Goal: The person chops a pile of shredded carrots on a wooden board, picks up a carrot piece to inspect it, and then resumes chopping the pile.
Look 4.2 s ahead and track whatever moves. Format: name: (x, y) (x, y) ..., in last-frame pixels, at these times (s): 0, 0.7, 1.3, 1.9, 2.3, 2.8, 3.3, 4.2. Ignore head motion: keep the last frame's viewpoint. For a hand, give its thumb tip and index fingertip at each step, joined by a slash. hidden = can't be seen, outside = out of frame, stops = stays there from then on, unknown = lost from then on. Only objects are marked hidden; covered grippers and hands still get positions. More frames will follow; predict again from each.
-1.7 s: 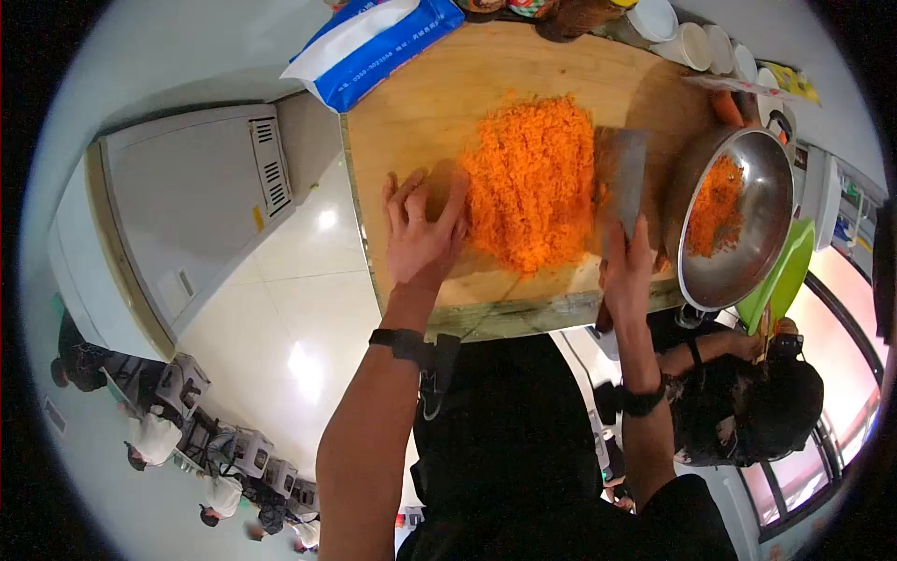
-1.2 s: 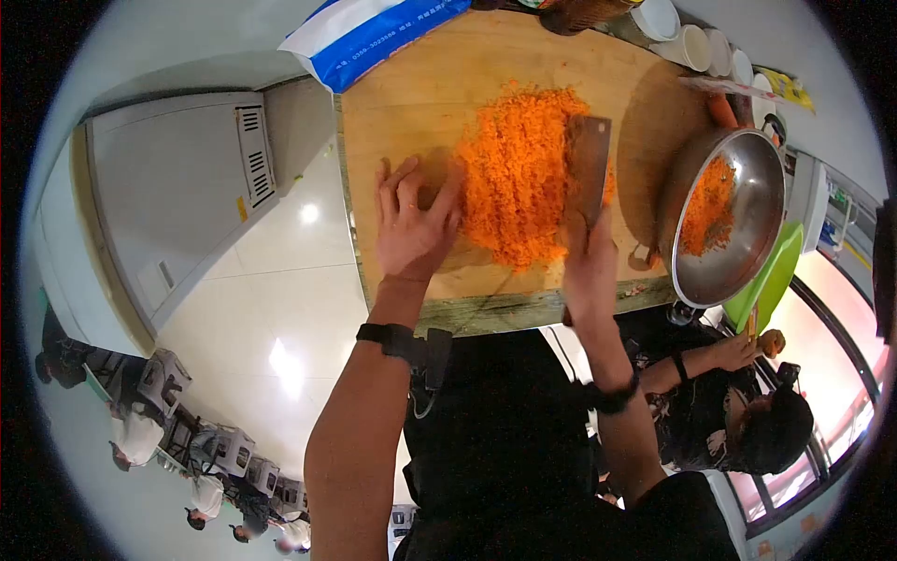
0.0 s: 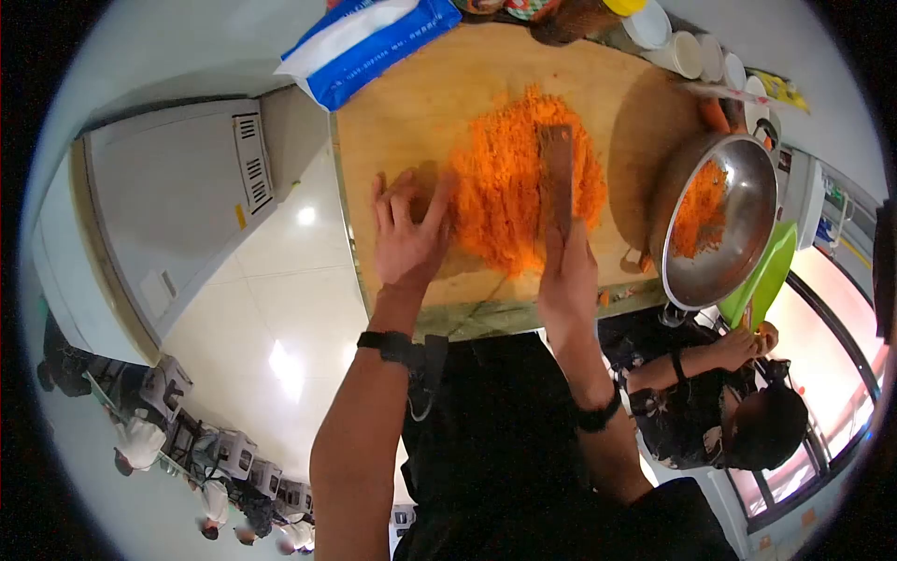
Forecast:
steel cleaver: (558, 178) (527, 186) (530, 224) (491, 195) (514, 193) (524, 207) (534, 186) (553, 191)
left hand: (439, 214)/(448, 179) (436, 207)/(426, 194) stops
right hand: (554, 230)/(561, 230) (535, 257)/(540, 244) (539, 287)/(543, 271) (518, 269)/(520, 246) (532, 254)/(537, 243) (540, 255)/(547, 248) (549, 234)/(554, 228) (558, 245)/(564, 239)

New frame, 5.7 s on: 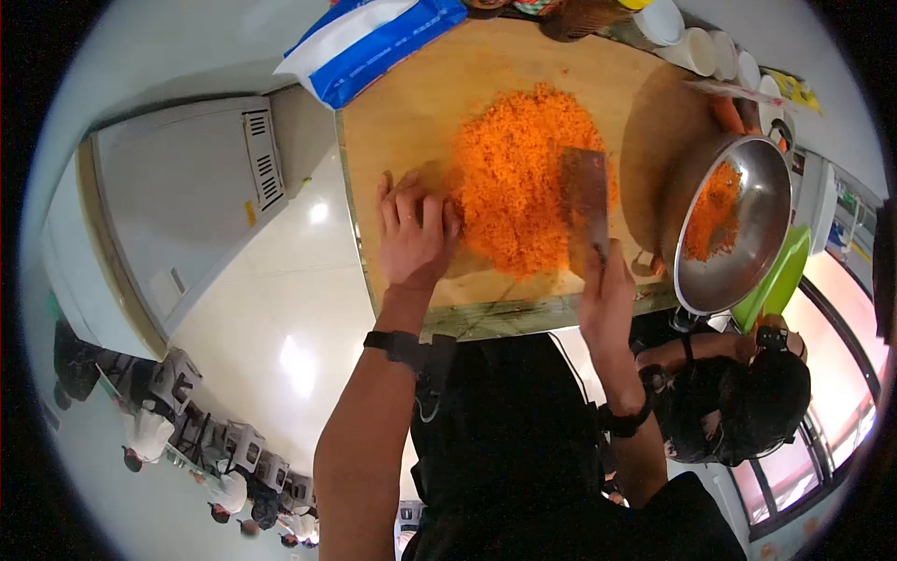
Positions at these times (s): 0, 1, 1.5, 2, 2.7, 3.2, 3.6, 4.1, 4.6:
steel cleaver: (587, 202) (608, 125) (590, 150) (501, 137) (569, 120) (574, 163) (471, 299) (528, 254) (568, 244)
large pile of chopped carrots: (530, 180) (530, 180) (530, 180) (515, 209) (515, 206) (520, 207) (519, 211) (524, 201) (526, 195)
left hand: (447, 205)/(433, 190) (446, 205)/(436, 198) (447, 206)/(433, 193) (447, 208)/(435, 197) (445, 212)/(432, 197) (444, 213)/(434, 199) (335, 183)/(349, 179) (419, 264)/(423, 233) (470, 230)/(457, 189)
right hand: (593, 254)/(598, 245) (619, 188)/(623, 161) (607, 204)/(598, 163) (577, 195)/(555, 159) (602, 187)/(592, 144) (596, 230)/(598, 204) (523, 324)/(527, 315) (572, 292)/(573, 279) (604, 289)/(602, 267)

